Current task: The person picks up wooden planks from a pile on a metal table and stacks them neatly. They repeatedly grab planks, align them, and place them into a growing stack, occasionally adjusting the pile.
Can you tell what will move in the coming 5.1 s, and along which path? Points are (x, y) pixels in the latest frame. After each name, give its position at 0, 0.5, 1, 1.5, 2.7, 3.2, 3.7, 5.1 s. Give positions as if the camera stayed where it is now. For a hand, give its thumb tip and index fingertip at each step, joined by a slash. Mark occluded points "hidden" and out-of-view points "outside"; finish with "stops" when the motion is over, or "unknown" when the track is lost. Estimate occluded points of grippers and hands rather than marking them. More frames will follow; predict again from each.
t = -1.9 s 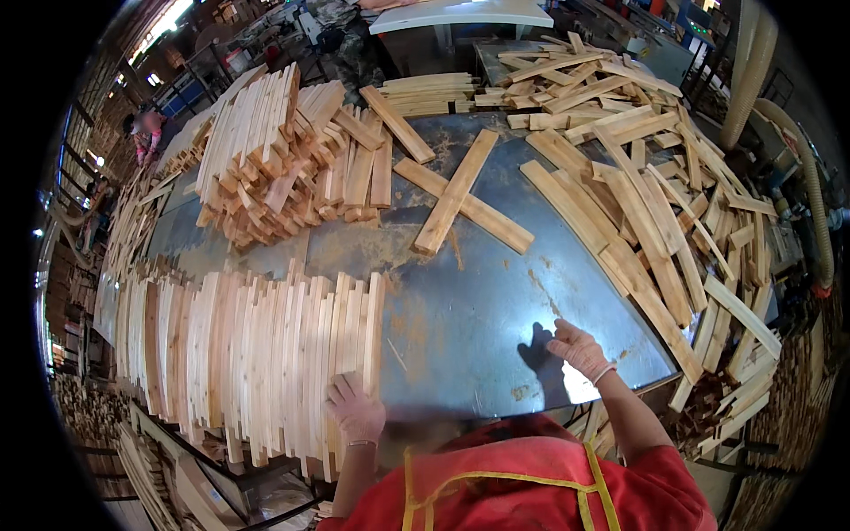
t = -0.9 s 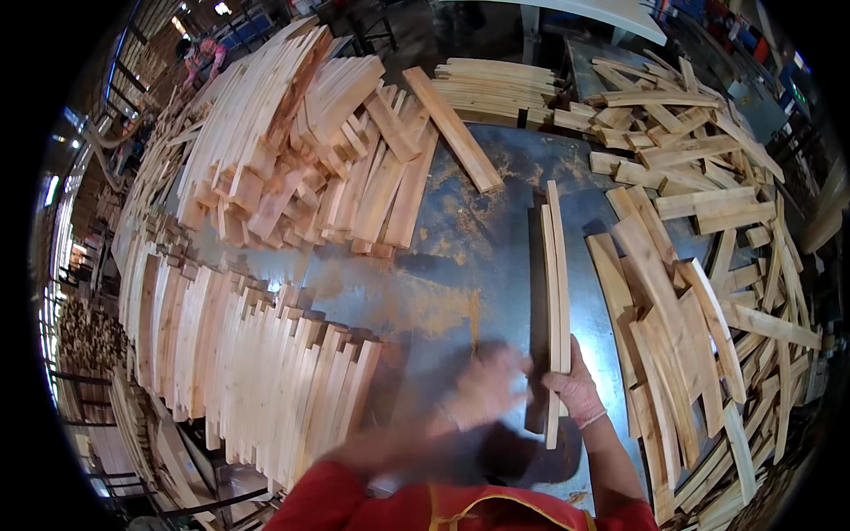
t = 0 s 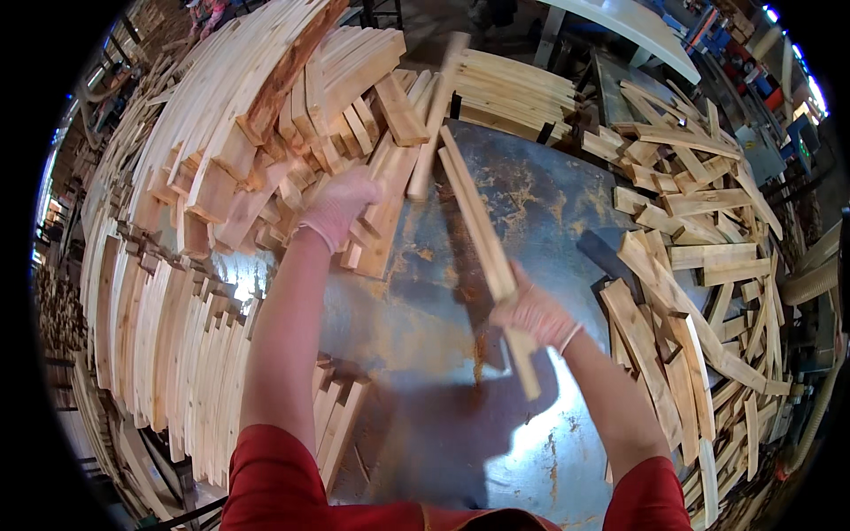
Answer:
long wooden plank: (483, 232) (493, 211) (501, 234) (496, 210) (620, 367) (558, 530) (426, 527) outside
long wooden plank: (489, 272) (481, 234) (487, 262) (483, 239) (616, 383) outside (411, 525) outside
tan wooden plank: (438, 117) (450, 139) (450, 139) (439, 153) (447, 208) stops
pale wooden plank: (392, 199) (404, 183) (406, 187) (405, 201) stops
yellowish wooden plank: hidden hidden hidden hidden (577, 505) (577, 505) (577, 505) (453, 496)
left hand: (380, 195)/(381, 183) (392, 210)/(381, 175) (397, 254)/(383, 219) (451, 217)/(432, 202) (517, 493)/(521, 462) (503, 519)/(489, 483) (411, 476)/(390, 448) (356, 490)/(336, 475)
right hand: (496, 317)/(512, 266) (476, 258)/(489, 225) (513, 314)/(499, 282) (482, 272)/(492, 236) (620, 412)/(642, 376) (546, 505)/(569, 480) outside/(431, 526) (448, 507)/(458, 482)

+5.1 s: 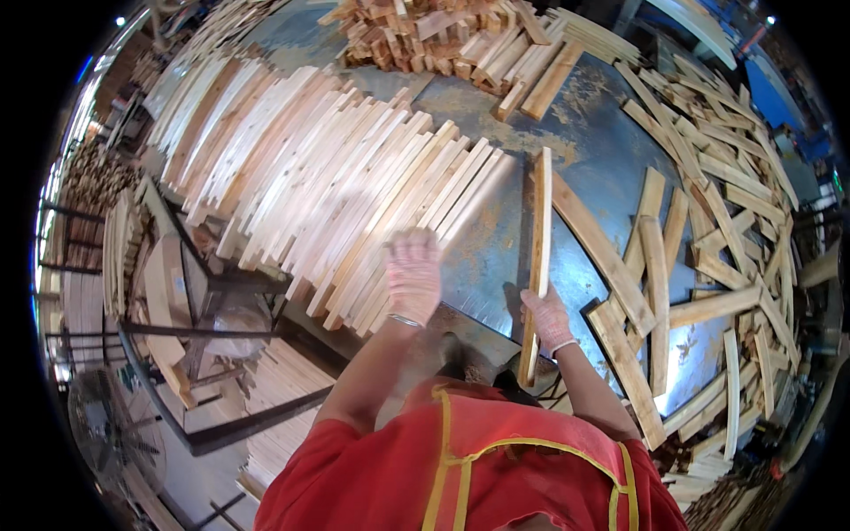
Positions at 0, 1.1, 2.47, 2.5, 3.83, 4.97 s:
yellowish wooden plank: (538, 259) (406, 220) stops
brown wooden plank: (600, 252) (563, 205) (473, 218) (488, 219) hidden hidden
pair of wooden planks: (660, 232) (660, 232) (660, 232) (660, 232) (536, 232) (528, 240)
wooden plank: (657, 303) (657, 303) (657, 303) (657, 303) (489, 314) (439, 242)
wooden plank: hidden (694, 285) (694, 285) (694, 285) (694, 285) (689, 266)
left hand: (437, 261)/(426, 237) (512, 316)/(506, 276) (412, 266)/(402, 206) (431, 270)/(424, 211) (528, 290)/(527, 253) (475, 266)/(463, 228)
right hand: (522, 293)/(530, 281) (571, 257)/(589, 225) (457, 239)/(447, 241) (480, 246)/(462, 239) (699, 406)/(713, 396) (657, 268)/(680, 260)

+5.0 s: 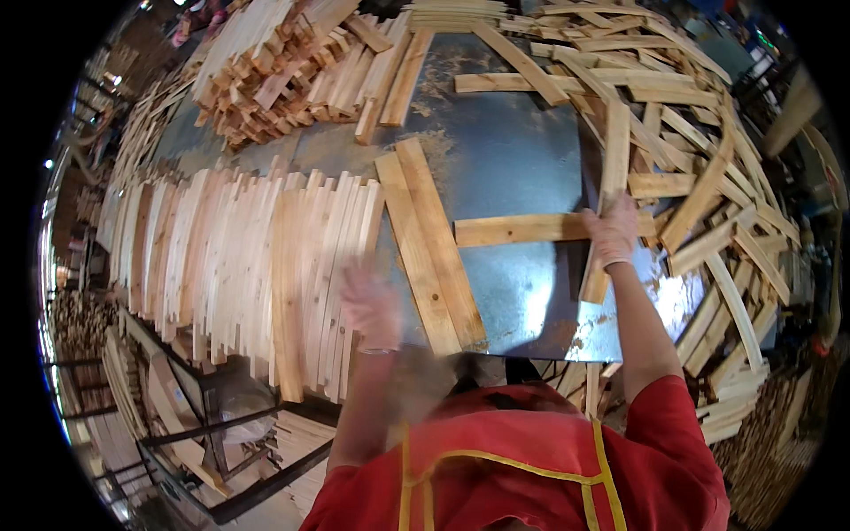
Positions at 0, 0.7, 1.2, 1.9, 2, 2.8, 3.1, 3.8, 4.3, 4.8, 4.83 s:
pair of wooden planks: (432, 246) (404, 231) (367, 276) hidden hidden hidden hidden hidden hidden hidden hidden
wooden plank: (610, 199) (506, 176) (403, 256) hidden hidden hidden hidden hidden hidden hidden hidden
wooden plank: (551, 228) (500, 204) (385, 259) hidden hidden hidden hidden hidden hidden hidden hidden
wooden plank: hidden hidden hidden (534, 211) (532, 212) (388, 282) hidden hidden hidden hidden hidden
wooden plank: hidden hidden hidden (656, 228) (657, 236) (554, 260) (494, 243) (441, 272) hidden hidden hidden
whitish wooden plank: (736, 309) (736, 309) (736, 309) (736, 309) (736, 309) (736, 309) (736, 309) (720, 314) (669, 283) (530, 276) (517, 275)
long wooden plank: hidden hidden hidden (622, 213) (622, 213) (622, 213) (622, 213) (631, 211) (486, 242) (416, 299) (416, 299)
left hand: (391, 291)/(363, 261) (444, 331)/(405, 296) (404, 358)/(381, 326) (528, 287)/(493, 241) (544, 278)/(511, 231) (409, 314)/(384, 281) (448, 310)/(434, 293) (573, 253)/(571, 216) (457, 342)/(450, 313) (486, 354)/(462, 317) (478, 353)/(455, 317)
right hand: (583, 214)/(608, 194) (561, 230)/(558, 183) (394, 312)/(411, 299) (571, 282)/(573, 254) (628, 268)/(633, 235) (535, 287)/(531, 280) (498, 306)/(494, 295) (708, 317)/(711, 298) (655, 282)/(648, 273) (514, 268)/(512, 265) (512, 271)/(513, 262)

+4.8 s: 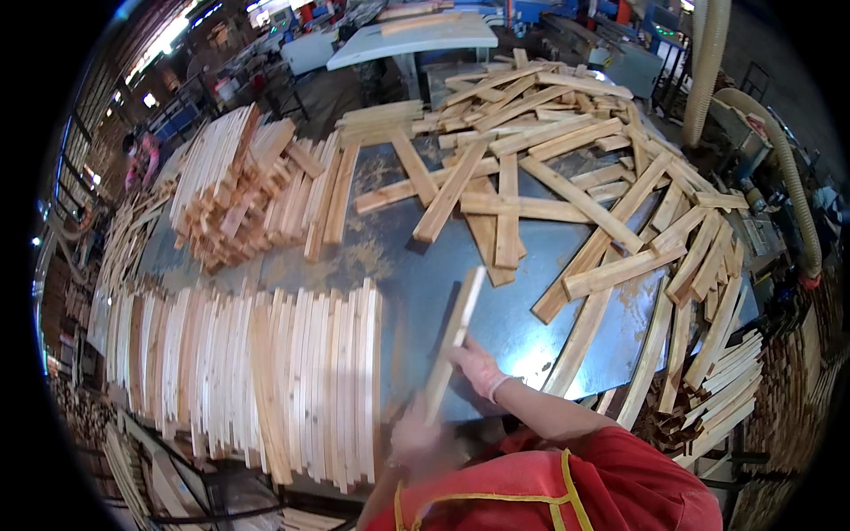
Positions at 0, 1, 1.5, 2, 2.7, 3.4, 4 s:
wooden plank: (450, 190) (463, 167) (428, 154) (433, 308) (417, 346) hidden hidden
wooden plank: (414, 169) (414, 169) (422, 164) (422, 312) (402, 345) hidden hidden
long wooden plank: (582, 203) (577, 197) (528, 192) (518, 255) hidden hidden hidden
wooden plank: (526, 208) (526, 208) (526, 208) (509, 276) hidden hidden hidden
wooden plank: (507, 212) (507, 212) (507, 212) (511, 212) (516, 212) (524, 295) (528, 332)
long wooden plank: (425, 183) (425, 183) (425, 183) (425, 183) (425, 183) (425, 183) (433, 323)
left hand: (440, 420)/(417, 392) (452, 221)/(427, 201) (441, 199)/(423, 189) (451, 406)/(426, 373) (459, 359)/(435, 329) (511, 388)/(494, 364) (450, 398)/(421, 374)
right hand: (456, 344)/(462, 337) (593, 230)/(597, 212) (567, 226)/(561, 192) (505, 277)/(502, 275) (516, 239)/(526, 230) (518, 350)/(511, 329) (455, 391)/(452, 371)

